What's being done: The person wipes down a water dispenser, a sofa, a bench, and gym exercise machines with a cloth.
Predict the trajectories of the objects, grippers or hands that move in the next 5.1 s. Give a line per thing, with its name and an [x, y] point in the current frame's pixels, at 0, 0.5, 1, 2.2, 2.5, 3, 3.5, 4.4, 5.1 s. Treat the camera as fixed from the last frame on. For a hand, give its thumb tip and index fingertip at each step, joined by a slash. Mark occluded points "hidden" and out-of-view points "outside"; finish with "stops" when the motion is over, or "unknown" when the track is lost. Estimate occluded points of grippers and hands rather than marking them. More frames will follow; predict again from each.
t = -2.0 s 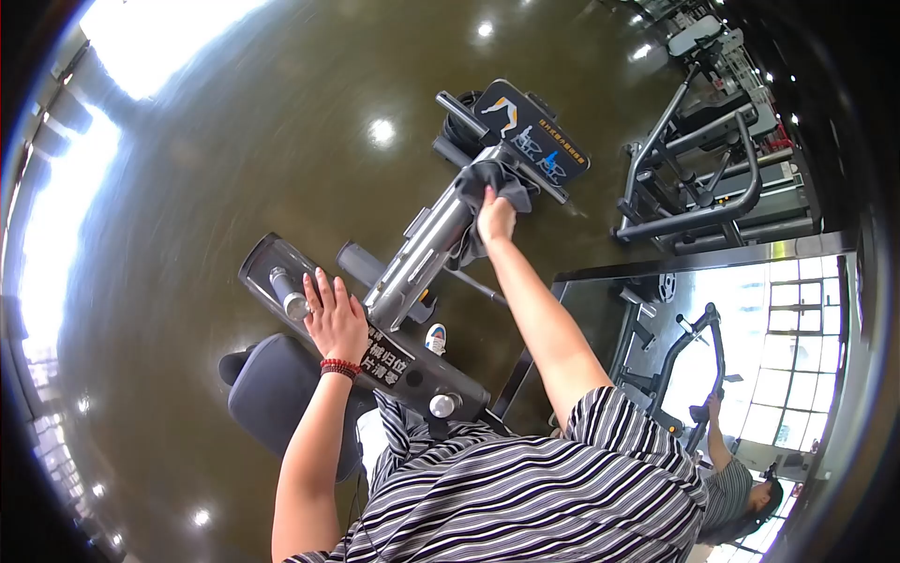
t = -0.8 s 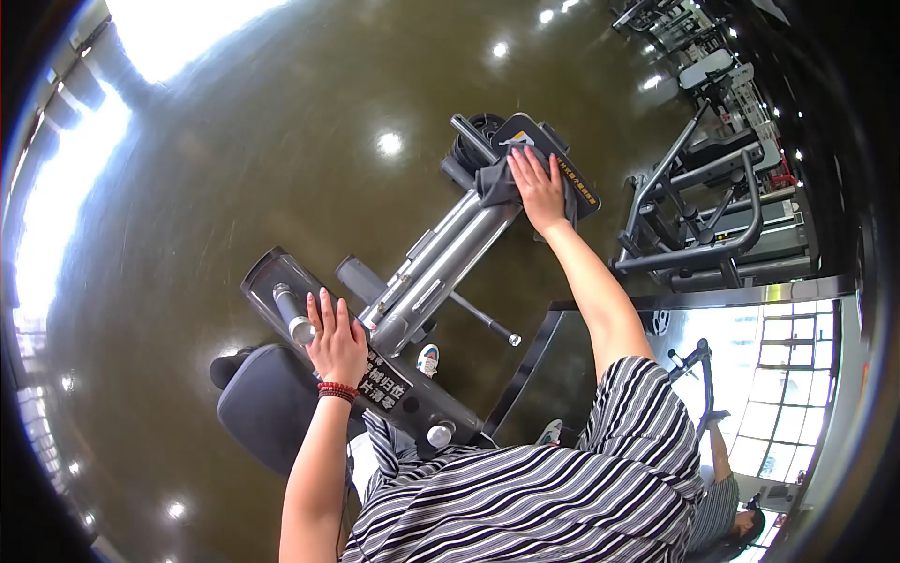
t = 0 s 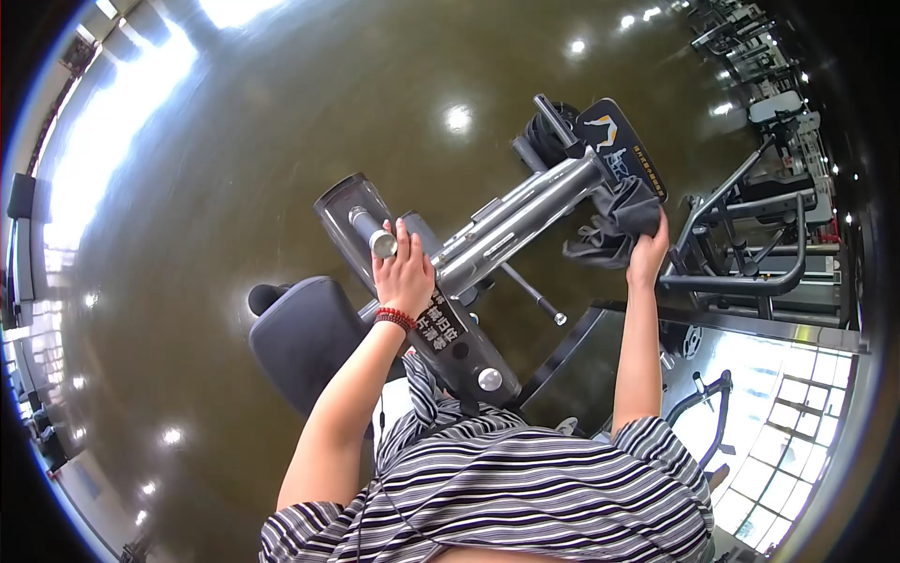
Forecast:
dark gray cloth: [616, 225] [346, 248] [404, 206] [501, 334] [497, 351] [488, 381] [531, 450] outside outside
left hand: [423, 257]/[413, 235] [418, 257]/[415, 247] [427, 263]/[415, 229] [428, 253]/[416, 233] [429, 252]/[418, 230] [425, 248]/[415, 228] [407, 220]/[401, 201] [504, 494]/[504, 492] outside
right hand: [643, 226]/[653, 203] [374, 239]/[352, 209] [416, 186]/[403, 182] [499, 337]/[500, 329] [502, 361]/[502, 355] [486, 390]/[479, 389] [543, 457]/[530, 450] outside outside

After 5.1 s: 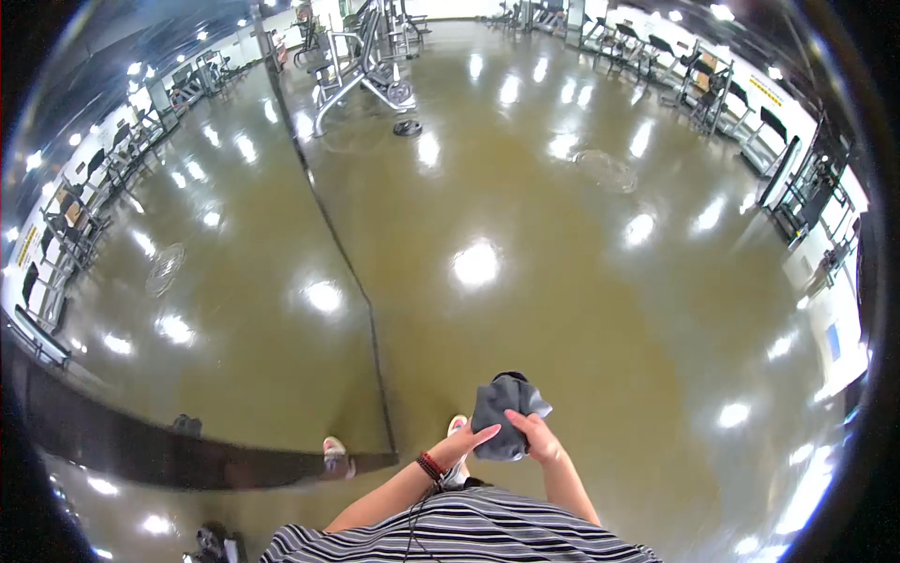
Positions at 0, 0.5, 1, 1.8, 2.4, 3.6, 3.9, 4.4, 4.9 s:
dark gray cloth: [506, 412] [506, 297] [503, 222] [487, 174] [421, 127] [331, 115] [297, 119] [264, 142] [229, 147]
left hand: [496, 428]/[498, 412] [483, 299]/[492, 303] [497, 222]/[503, 230] [474, 166]/[477, 171] [410, 126]/[413, 131] [322, 117]/[323, 121] [288, 123]/[292, 126] [255, 146]/[256, 149] [221, 150]/[222, 155]
right hand: [510, 412]/[495, 416] [509, 296]/[512, 288] [504, 222]/[500, 212] [494, 169]/[489, 168] [428, 122]/[424, 123] [334, 111]/[329, 115] [300, 114]/[295, 118] [267, 136]/[262, 142] [232, 140]/[228, 147]

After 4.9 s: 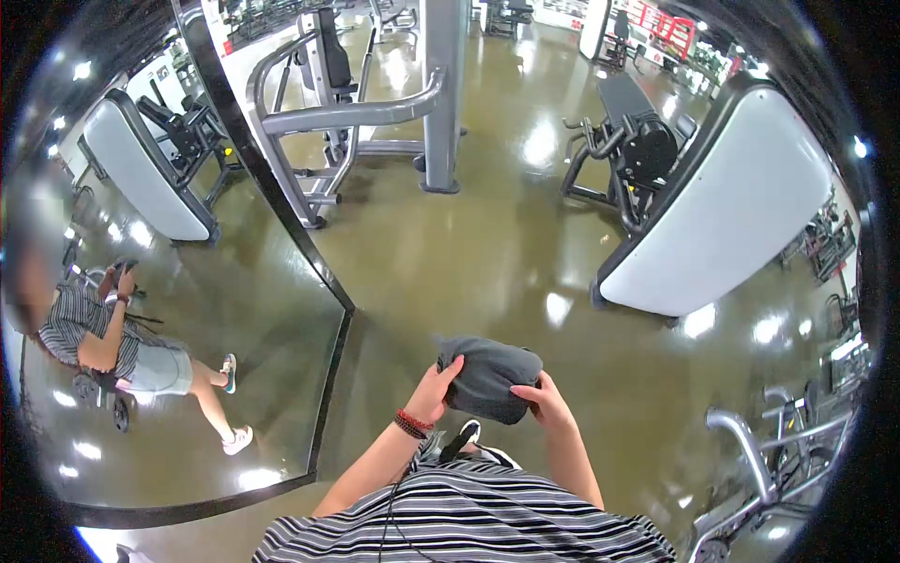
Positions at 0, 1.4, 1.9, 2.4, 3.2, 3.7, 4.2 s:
dark gray cloth: [488, 377] [431, 165] [439, 119] [412, 91] [422, 88] [428, 75] [425, 76]
left hand: [459, 356]/[467, 353] [414, 160]/[414, 161] [426, 116]/[423, 118] [401, 91]/[389, 83] [425, 104]/[418, 94] [441, 89]/[426, 83] [440, 84]/[429, 81]
right hand: [513, 387]/[513, 365] [450, 166]/[450, 162] [456, 115]/[454, 116] [425, 92]/[426, 89] [422, 90]/[420, 89] [430, 79]/[427, 78] [431, 76]/[428, 75]

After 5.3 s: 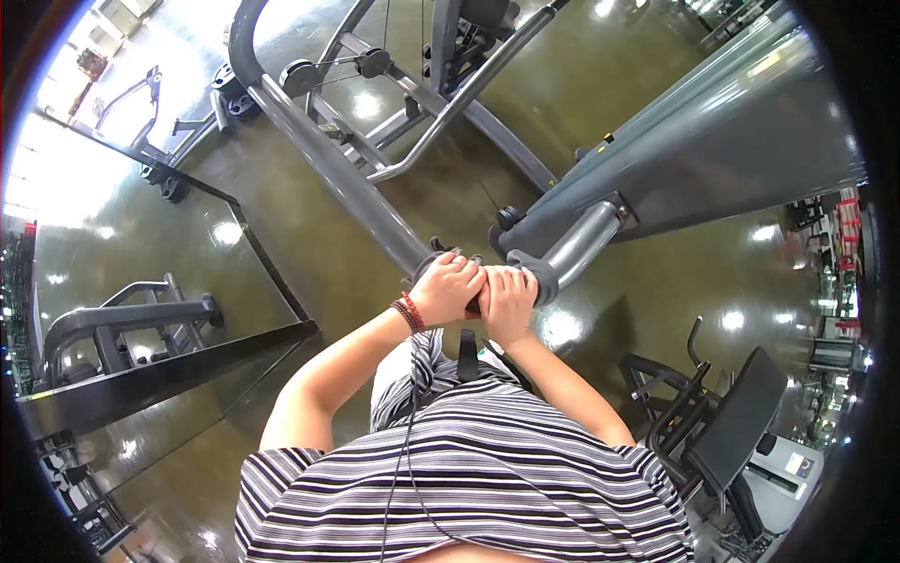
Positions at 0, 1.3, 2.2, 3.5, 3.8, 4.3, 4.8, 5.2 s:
dark gray cloth: [485, 274] [429, 257] [426, 255] [417, 249] [404, 230] [383, 214] [345, 169] [307, 129]
left hand: [474, 313]/[478, 273] [412, 278]/[433, 245] [416, 291]/[436, 263] [433, 295]/[449, 255] [421, 290]/[435, 249] [416, 247]/[418, 232] [370, 197]/[375, 183] [323, 144]/[326, 134]
right hand: [481, 286]/[489, 268] [410, 279]/[442, 244] [409, 245]/[415, 231] [444, 260]/[458, 236] [424, 283]/[444, 243] [404, 285]/[426, 227] [364, 235]/[386, 182] [323, 181]/[341, 134]

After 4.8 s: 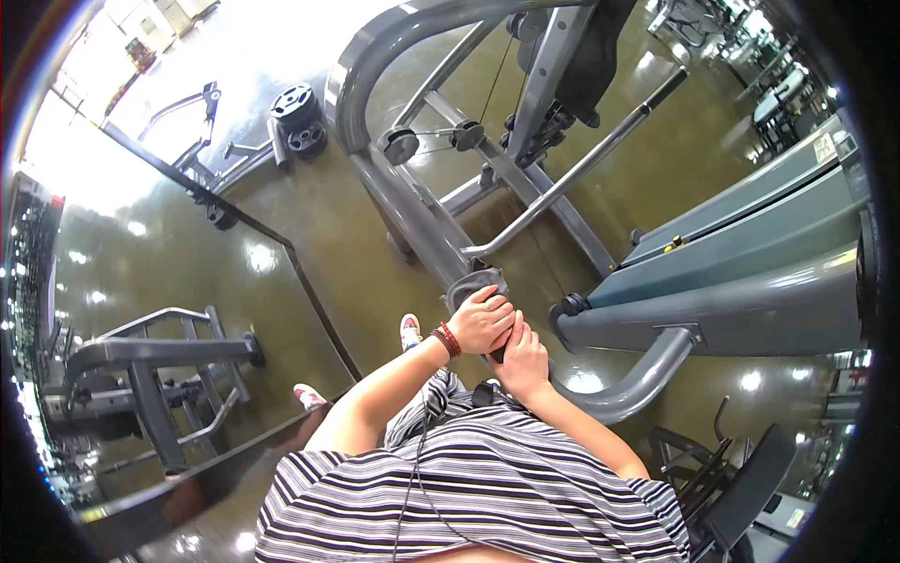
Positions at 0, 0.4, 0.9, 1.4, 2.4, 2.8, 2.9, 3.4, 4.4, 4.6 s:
dark gray cloth: [480, 291] [433, 232] [392, 184] [371, 154] [394, 179] [443, 250] [458, 264] [530, 348] [499, 327] [469, 284]
left hand: [509, 330]/[515, 317] [460, 262]/[463, 251] [413, 203]/[418, 192] [388, 172]/[392, 161] [414, 199]/[421, 190] [473, 276]/[480, 265] [488, 297]/[495, 286] [547, 406]/[560, 378] [492, 361]/[528, 332] [460, 318]/[495, 284]
right hand: [489, 357]/[521, 312] [448, 294]/[475, 250] [405, 237]/[430, 193] [380, 199]/[401, 168] [406, 240]/[430, 197] [457, 309]/[486, 273] [469, 326]/[501, 293] [535, 404]/[568, 384] [503, 369]/[535, 340] [469, 325]/[502, 296]

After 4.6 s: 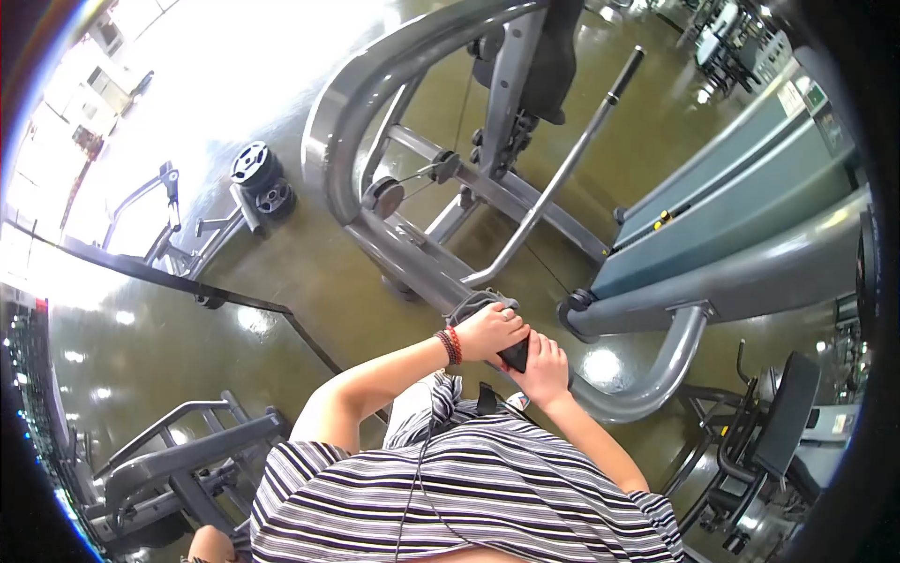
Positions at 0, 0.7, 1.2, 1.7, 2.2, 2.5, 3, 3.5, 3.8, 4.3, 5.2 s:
dark gray cloth: [499, 331] [389, 246] [395, 256] [395, 262] [296, 160] [336, 111] [333, 98] [343, 78] [375, 57] [451, 27] [468, 24]
left hand: [500, 366]/[525, 326] [391, 264]/[360, 252] [382, 245]/[369, 257] [372, 256]/[373, 249] [253, 145]/[243, 140] [335, 128]/[311, 97] [341, 124]/[319, 87] [347, 97]/[335, 61] [377, 61]/[373, 35] [447, 13]/[441, 4] [465, 9]/[453, 1]
right hand: [508, 367]/[533, 333] [407, 285]/[423, 243] [411, 290]/[418, 240] [438, 287]/[429, 262] [352, 163]/[341, 132] [370, 94]/[383, 63] [333, 112]/[349, 83] [344, 84]/[360, 59] [378, 48]/[396, 33] [451, 11]/[465, 5] [472, 4]/[482, 1]

